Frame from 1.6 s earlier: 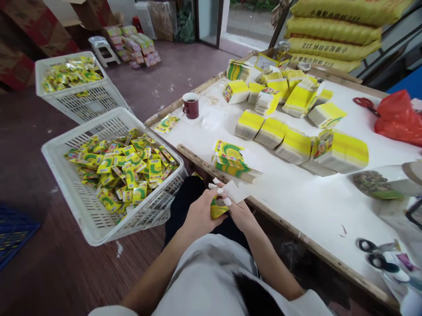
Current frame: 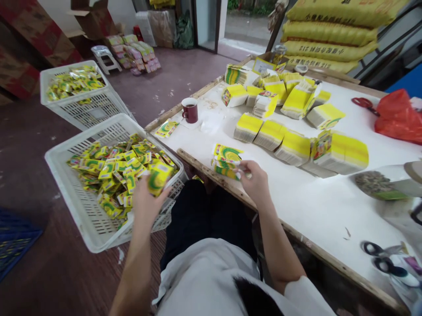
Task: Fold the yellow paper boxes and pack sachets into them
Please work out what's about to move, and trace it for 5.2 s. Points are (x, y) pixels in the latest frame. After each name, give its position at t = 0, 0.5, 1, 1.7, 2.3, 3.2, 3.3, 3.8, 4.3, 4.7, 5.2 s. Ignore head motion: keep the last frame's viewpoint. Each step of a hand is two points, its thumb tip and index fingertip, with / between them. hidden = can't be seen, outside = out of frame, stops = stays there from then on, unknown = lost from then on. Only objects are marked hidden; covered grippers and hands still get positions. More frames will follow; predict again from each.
yellow paper box: (228, 154) (228, 155) (228, 155) (229, 154) (228, 153) (193, 195) (199, 193) (206, 204) (219, 208) (211, 204) (211, 205)
left hand: (173, 188)/(153, 176) (185, 192)/(179, 182) (194, 197)/(190, 186) (203, 202)/(202, 191) (206, 203)/(200, 180) (179, 194)/(192, 187) (187, 192)/(194, 187) (209, 212)/(198, 181) (221, 219)/(218, 197) (210, 211)/(207, 188) (210, 216)/(211, 195)
right hand: (234, 171)/(234, 165) (234, 164)/(238, 158) (235, 164)/(241, 157) (235, 164)/(242, 158) (234, 170)/(239, 164) (205, 206)/(206, 201) (210, 201)/(210, 198) (225, 205)/(217, 209) (214, 201)/(212, 188) (220, 204)/(207, 193) (218, 213)/(212, 206)

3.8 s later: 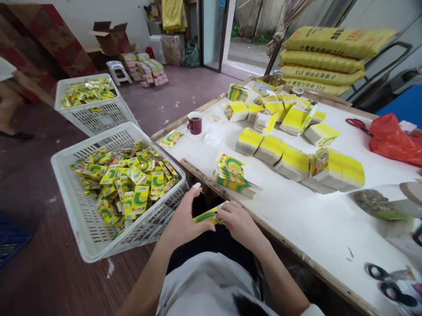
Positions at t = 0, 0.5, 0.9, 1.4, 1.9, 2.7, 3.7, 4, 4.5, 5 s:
yellow paper box: (209, 215) (221, 220) (213, 214) (214, 215) hidden hidden hidden hidden hidden hidden
yellow paper box: (232, 164) (232, 164) (232, 164) (232, 164) (232, 164) (201, 190) (208, 216) (217, 207) (214, 213) (211, 214)
left hand: (211, 223)/(201, 191) (222, 231)/(220, 209) (211, 223)/(209, 199) (211, 228)/(213, 206) (169, 193)/(143, 189) (193, 209)/(197, 190) (213, 239)/(207, 194) (219, 228)/(214, 201) (216, 230)/(216, 203) (212, 227)/(210, 205)
right hand: (226, 217)/(219, 221) (216, 212)/(214, 199) (221, 216)/(209, 203) (219, 225)/(214, 217) (241, 178)/(242, 174) (217, 203)/(221, 196) (224, 212)/(216, 218) (229, 204)/(235, 185) (215, 221)/(210, 200) (224, 217)/(215, 210)

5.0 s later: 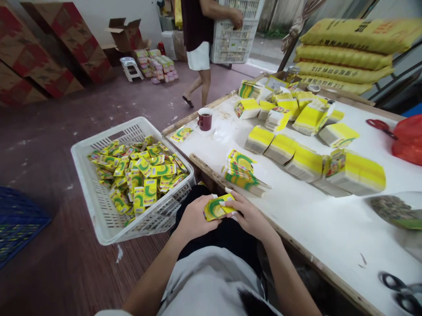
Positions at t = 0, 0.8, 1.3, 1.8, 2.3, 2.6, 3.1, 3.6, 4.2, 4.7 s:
yellow paper box: (242, 162) (243, 162) (242, 164) (241, 166) (205, 203) (206, 208) (202, 204) (202, 213) stops
left hand: (218, 220)/(218, 199) (186, 192)/(188, 190) (208, 197)/(205, 195) (211, 203)/(213, 195) (200, 203)/(212, 195) (201, 203)/(212, 194) (196, 197)/(207, 193) (199, 199)/(208, 201) (202, 205)/(208, 210) (202, 203)/(205, 206)
right hand: (231, 211)/(222, 204) (253, 175)/(253, 170) (249, 174)/(253, 170) (246, 181)/(253, 176) (214, 220)/(221, 213) (213, 226)/(222, 218) (213, 217)/(220, 214) (212, 222)/(219, 220) (211, 227)/(216, 229) (207, 225)/(213, 225)

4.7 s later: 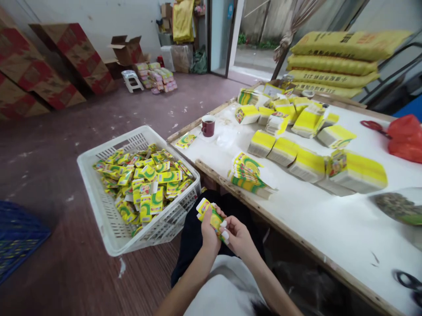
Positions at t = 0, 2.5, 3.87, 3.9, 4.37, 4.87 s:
yellow paper box: (213, 219) (220, 206) (235, 224) (233, 224) (238, 228) (246, 229)
left hand: (212, 207)/(215, 210) (221, 205)/(218, 206) (236, 244)/(235, 213) (237, 241)/(235, 214) (239, 238)/(236, 212) (244, 244)/(243, 221)
right hand: (219, 229)/(224, 229) (225, 219)/(224, 207) (230, 236)/(227, 227) (231, 236)/(229, 222) (235, 221)/(232, 212) (243, 223)/(237, 211)

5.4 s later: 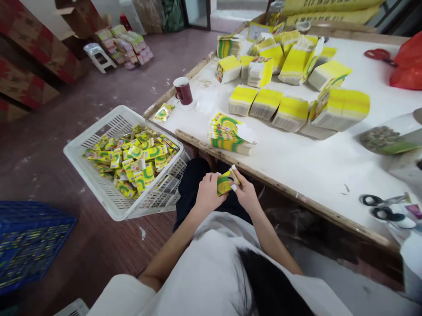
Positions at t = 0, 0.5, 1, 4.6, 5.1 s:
yellow paper box: (226, 182) (218, 189) (227, 183) hidden hidden
yellow paper box: hidden hidden hidden (183, 151) (190, 160)
left hand: (224, 194)/(220, 176) (223, 201)/(219, 185) (227, 195)/(221, 173) unknown
right hand: (231, 182)/(229, 168) (226, 191)/(221, 191) (223, 190)/(227, 172) (196, 158)/(192, 152) (191, 165)/(188, 155)

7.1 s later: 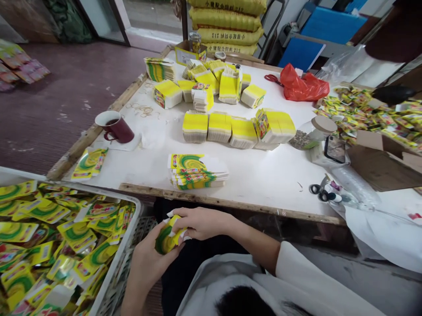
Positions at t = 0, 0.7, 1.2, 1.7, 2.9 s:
yellow paper box: (170, 234) (136, 230) hidden hidden hidden
yellow paper box: (192, 163) (192, 163) (191, 165) (148, 235) (179, 230)
left hand: (179, 239)/(170, 221) (152, 234)/(124, 225) (150, 227)/(127, 225) (141, 256)/(144, 215) (187, 236)/(170, 218)
right hand: (181, 237)/(171, 235) (179, 211)/(178, 193) (204, 173)/(205, 165) (182, 225)/(182, 217) (178, 221)/(186, 189)

